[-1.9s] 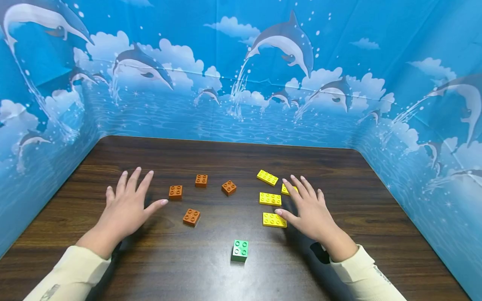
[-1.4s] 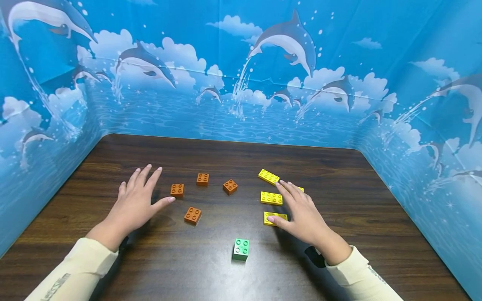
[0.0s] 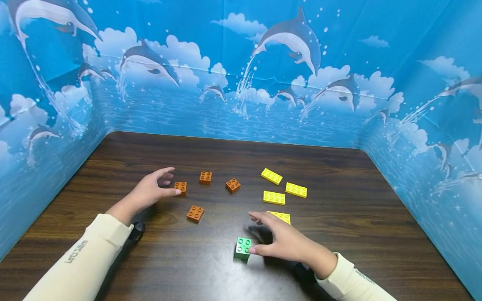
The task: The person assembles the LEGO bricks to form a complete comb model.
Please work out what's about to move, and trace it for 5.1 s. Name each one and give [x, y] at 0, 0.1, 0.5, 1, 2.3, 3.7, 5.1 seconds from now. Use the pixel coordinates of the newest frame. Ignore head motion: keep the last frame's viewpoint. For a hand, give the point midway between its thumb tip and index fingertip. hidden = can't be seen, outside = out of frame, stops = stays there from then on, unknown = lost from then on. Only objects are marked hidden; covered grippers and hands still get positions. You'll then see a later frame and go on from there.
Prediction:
orange-brown 2x2 brick: [180, 188] [180, 188] [180, 188] [180, 188] [180, 186] [193, 185] [226, 214]
left hand: [172, 179] [173, 180] [175, 182] [177, 186] [176, 187] [189, 186] [222, 217]
right hand: [243, 231] [242, 233] [239, 239] [239, 245] [239, 247] stops

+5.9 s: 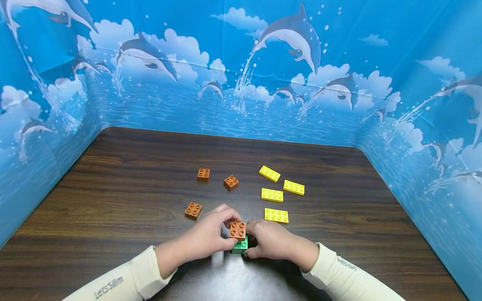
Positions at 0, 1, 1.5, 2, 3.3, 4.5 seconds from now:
right hand: [239, 248] [239, 248] [239, 248] [239, 248] [240, 240] [241, 236]

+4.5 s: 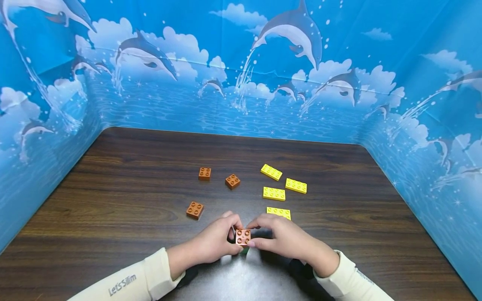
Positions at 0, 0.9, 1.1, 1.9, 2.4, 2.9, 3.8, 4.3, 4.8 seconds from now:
yellow 2x4 plate: [279, 214] [279, 214] [279, 214] [277, 215] [272, 212] [261, 218] [255, 233] stops
right hand: [242, 236] [268, 215] [269, 216] [273, 218] [268, 215] [256, 220] [249, 236] stops

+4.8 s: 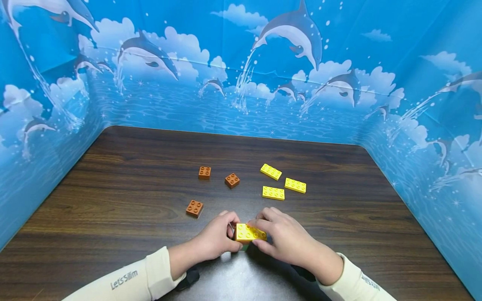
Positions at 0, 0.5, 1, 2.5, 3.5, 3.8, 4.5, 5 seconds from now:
left hand: [235, 240] [236, 240] [235, 241] [235, 233] [235, 234] [230, 228] [195, 195] [186, 192]

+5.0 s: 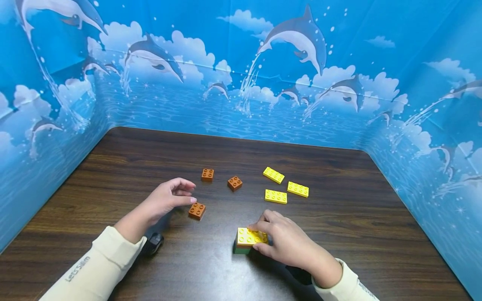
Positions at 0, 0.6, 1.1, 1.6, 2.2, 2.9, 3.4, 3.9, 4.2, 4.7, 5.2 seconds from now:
orange-brown 2x2 brick: [197, 211] [197, 211] [197, 211] [197, 210] [197, 211] [205, 205] [214, 208] [222, 211] [225, 212] [233, 217] [239, 224]
left hand: [189, 194] [190, 201] [192, 207] [192, 210] [191, 213] [200, 206] [209, 209] [217, 212] [220, 213] [227, 218] [232, 226]

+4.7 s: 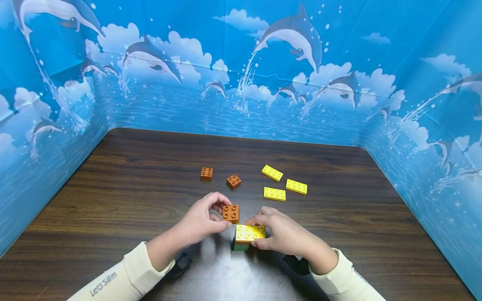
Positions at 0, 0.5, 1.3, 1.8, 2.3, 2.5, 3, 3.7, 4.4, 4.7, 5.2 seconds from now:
orange-brown 2x2 brick: [230, 214] [236, 221] [242, 228] stops
left hand: [225, 216] [230, 223] [236, 231] stops

